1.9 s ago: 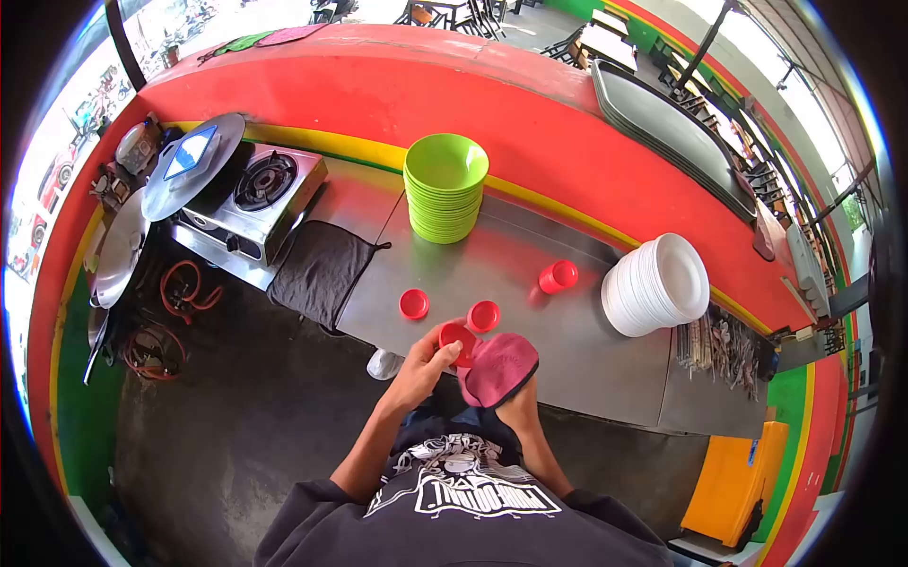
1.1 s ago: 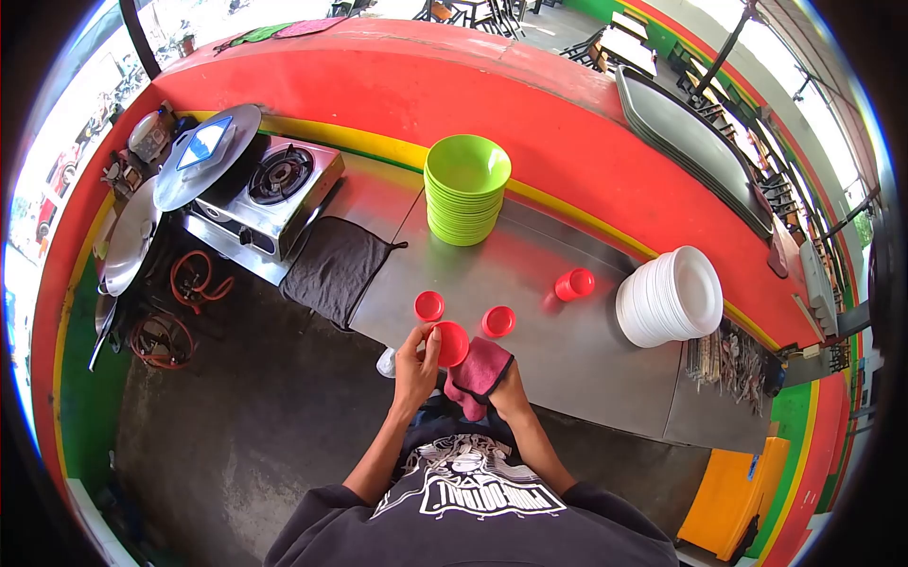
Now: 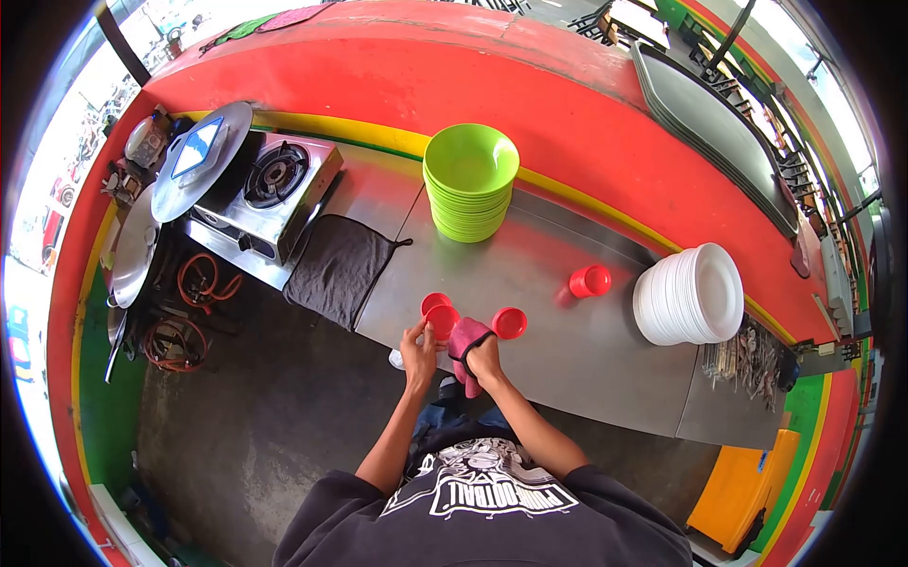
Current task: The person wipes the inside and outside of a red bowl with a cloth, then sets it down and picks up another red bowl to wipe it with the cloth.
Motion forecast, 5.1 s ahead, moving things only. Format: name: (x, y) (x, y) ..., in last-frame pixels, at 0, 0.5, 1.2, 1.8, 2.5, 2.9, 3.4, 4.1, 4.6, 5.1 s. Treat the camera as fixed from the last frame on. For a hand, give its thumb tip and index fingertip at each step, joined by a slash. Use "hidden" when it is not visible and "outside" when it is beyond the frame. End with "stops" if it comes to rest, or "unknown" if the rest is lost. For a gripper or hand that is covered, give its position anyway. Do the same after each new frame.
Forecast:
pink cloth with black trim: (467, 344) (457, 336) (473, 347) (525, 363) (518, 358) (518, 362) (517, 363) (543, 369) (526, 373) (537, 380)
small red bowl: (511, 323) (511, 323) (511, 323) (511, 323) (512, 324) (514, 332) (507, 330) (520, 352) (508, 375) (483, 362)
left hand: (430, 322)/(431, 318) (429, 320)/(420, 308) (433, 310)/(428, 304) (498, 316)/(497, 309) (499, 322)/(498, 318) (506, 327)/(499, 322) (498, 328)/(491, 324) (511, 347)/(504, 342) (520, 359)/(527, 359) (455, 335)/(498, 350)
right hand: (459, 334)/(459, 341) (456, 337)/(450, 333) (483, 337)/(478, 336) (549, 346)/(537, 343) (535, 340)/(524, 342) (536, 346)/(525, 351) (535, 345)/(525, 347) (548, 364)/(538, 360) (524, 371)/(526, 362) (545, 380)/(535, 379)

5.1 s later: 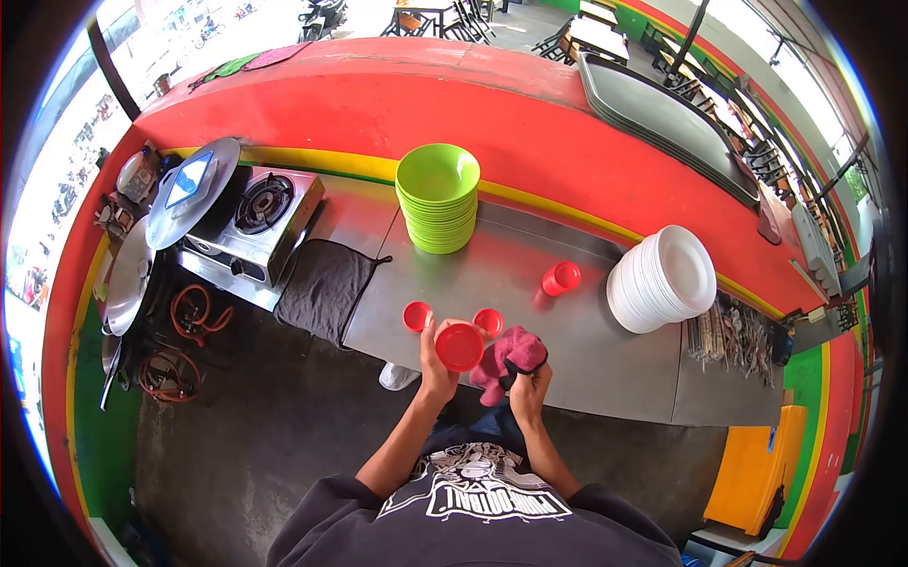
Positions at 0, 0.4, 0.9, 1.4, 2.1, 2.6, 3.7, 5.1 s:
pink cloth with black trim: (511, 357) (476, 378) (475, 385) (491, 365) (471, 365) (480, 367) (479, 360) (494, 375)
left hand: (429, 318)/(470, 330) (440, 328)/(462, 341) (429, 328)/(452, 333) (434, 318)/(470, 330) (434, 320)/(467, 338) (437, 326)/(473, 342) (432, 328)/(465, 341) (433, 317)/(445, 347)
right hand: (518, 356)/(509, 356) (466, 405)/(460, 396) (471, 395)/(462, 392) (519, 351)/(488, 336) (451, 403)/(448, 375) (465, 385)/(464, 373) (458, 389)/(457, 369) (488, 388)/(484, 379)

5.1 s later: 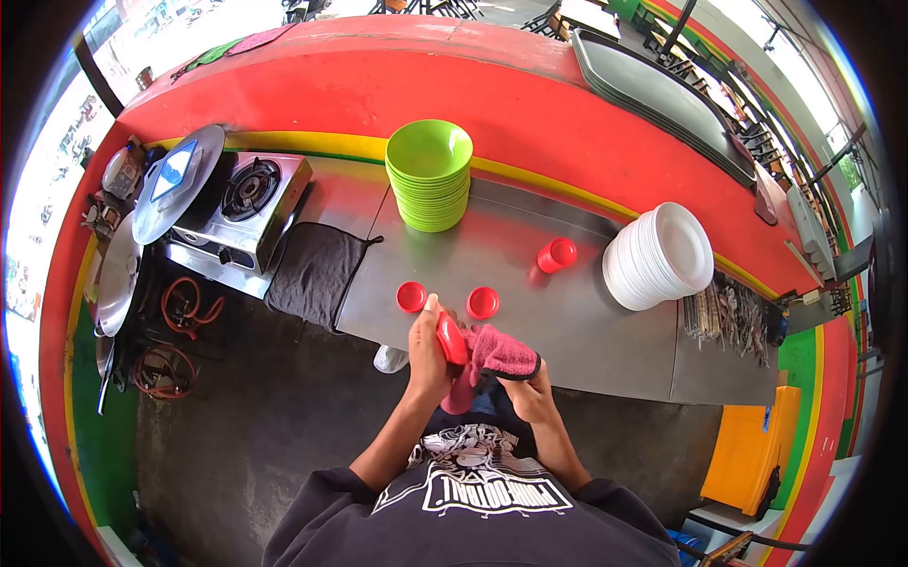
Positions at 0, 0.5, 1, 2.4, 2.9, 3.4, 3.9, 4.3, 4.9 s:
small red bowl: (451, 339) (474, 349) (474, 349) (451, 360) (458, 341) (465, 331) (457, 341) (457, 338) (457, 331)
left hand: (430, 296)/(443, 328) (466, 314)/(466, 333) (469, 327)/(471, 337) (464, 324)/(455, 348) (441, 305)/(455, 333) (435, 302)/(458, 321) (448, 308)/(464, 330) (441, 318)/(460, 331) (425, 307)/(451, 325)
right hand: (489, 370)/(485, 360) (485, 378)/(490, 353) (487, 367)/(488, 346) (470, 369)/(465, 350) (474, 358)/(473, 339) (480, 352)/(483, 334) (471, 359)/(467, 339) (474, 361)/(474, 340) (474, 354)/(475, 334)

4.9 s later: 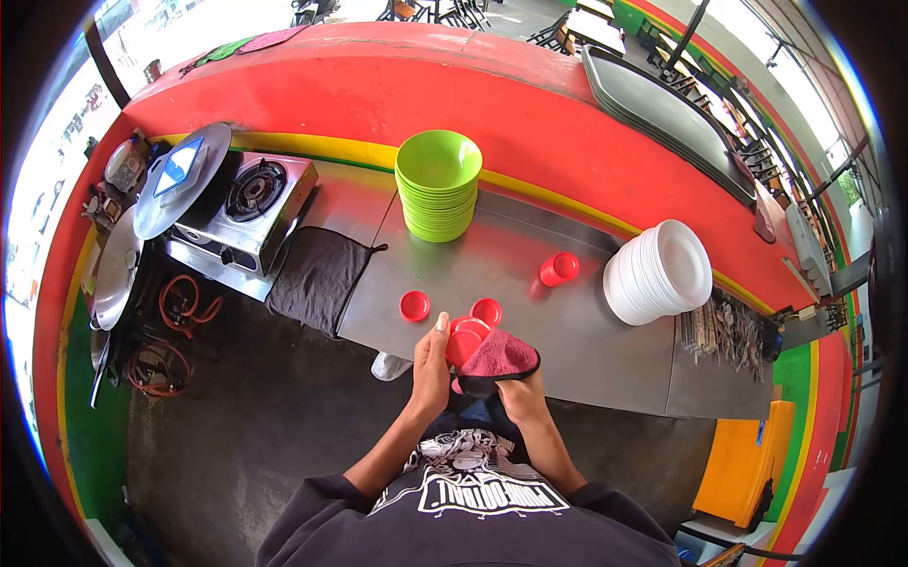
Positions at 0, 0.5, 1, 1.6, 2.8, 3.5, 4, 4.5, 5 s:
pink cloth with black trim: (498, 360) (488, 365) (490, 343) (474, 335) (463, 337) (466, 348) (465, 355) (469, 358) (473, 357)
small red bowl: (467, 342) (453, 353) (444, 325) (446, 313) (429, 319) (432, 325) (431, 332) (434, 335) (438, 335)
left hand: (436, 317)/(461, 335) (449, 311)/(453, 349) (424, 300)/(449, 298) (430, 305)/(449, 311) (418, 306)/(432, 312) (422, 314)/(438, 316) (420, 321)/(434, 324) (425, 326)/(439, 329) (429, 325)/(443, 329)
right hand: (483, 365)/(483, 345) (473, 371)/(471, 348) (479, 344)/(477, 321) (455, 362)/(453, 335) (443, 364)/(443, 334) (449, 371)/(448, 345) (447, 381)/(446, 352) (451, 380)/(451, 354) (453, 379)/(455, 354)

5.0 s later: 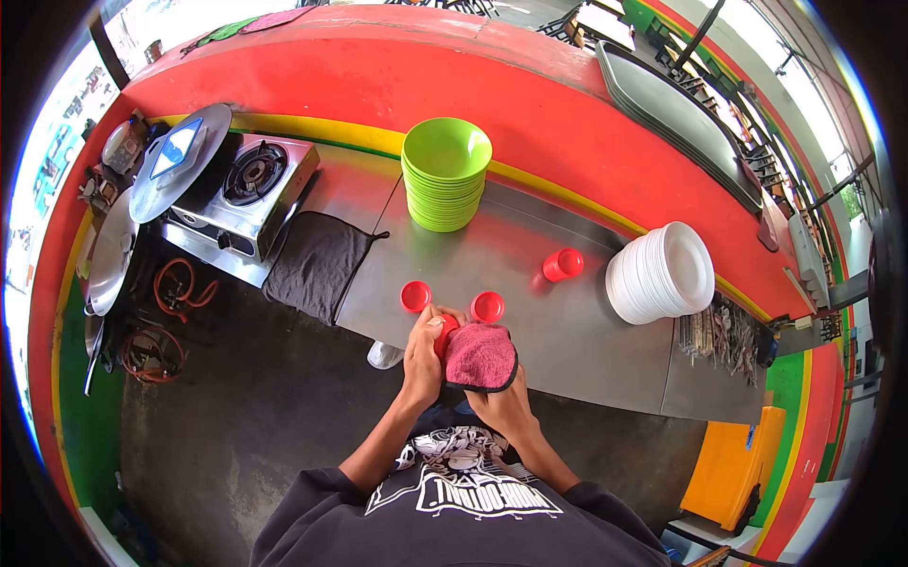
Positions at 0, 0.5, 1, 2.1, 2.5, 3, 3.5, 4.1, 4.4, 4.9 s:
pink cloth with black trim: (481, 357) (478, 354) (476, 352) (464, 344) (468, 337) (468, 340) (463, 366) (464, 360) (462, 359) (471, 364)
small red bowl: (445, 333) (444, 329) (441, 329) (435, 310) (430, 317) (429, 320) (433, 321) (439, 321) (435, 322) (433, 331)
left hand: (437, 323)/(451, 327) (435, 320)/(447, 325) (431, 319)/(440, 328) (425, 306)/(440, 313) (422, 306)/(437, 313) (420, 309)/(432, 314) (422, 310)/(435, 312) (428, 313)/(441, 313) (425, 317)/(438, 316) (418, 309)/(445, 312)
right hand: (459, 379)/(463, 354) (458, 375)/(459, 352) (454, 375)/(456, 353) (447, 371)/(447, 345) (447, 363)/(449, 336) (445, 366)/(447, 343) (443, 393)/(445, 365) (444, 387)/(447, 356) (438, 386)/(442, 356) (447, 390)/(450, 366)

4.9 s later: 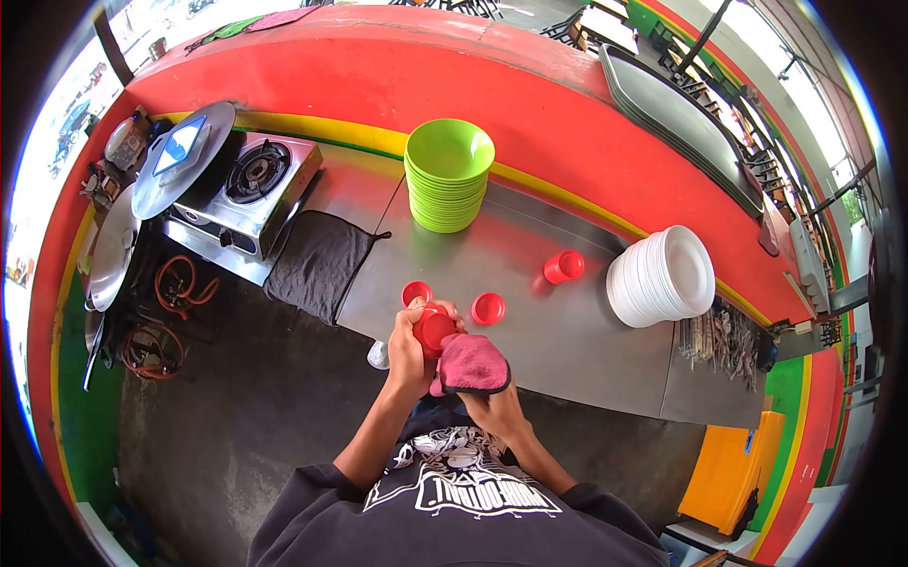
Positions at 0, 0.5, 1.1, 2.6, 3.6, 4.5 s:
pink cloth with black trim: (471, 364) (492, 347) (488, 360) (441, 320) (503, 340) (510, 337)
small red bowl: (434, 330) (459, 336) (463, 335) (418, 301) stops
left hand: (419, 309)/(446, 312) (456, 320)/(469, 326) (450, 333)/(450, 331) (408, 300)/(406, 298) (467, 307)/(464, 304) (491, 305)/(491, 297)
right hand: (447, 390)/(450, 366) (449, 364)/(465, 331) (478, 348)/(474, 341) (432, 299)/(440, 312) (522, 325)/(513, 328) (514, 319)/(512, 330)

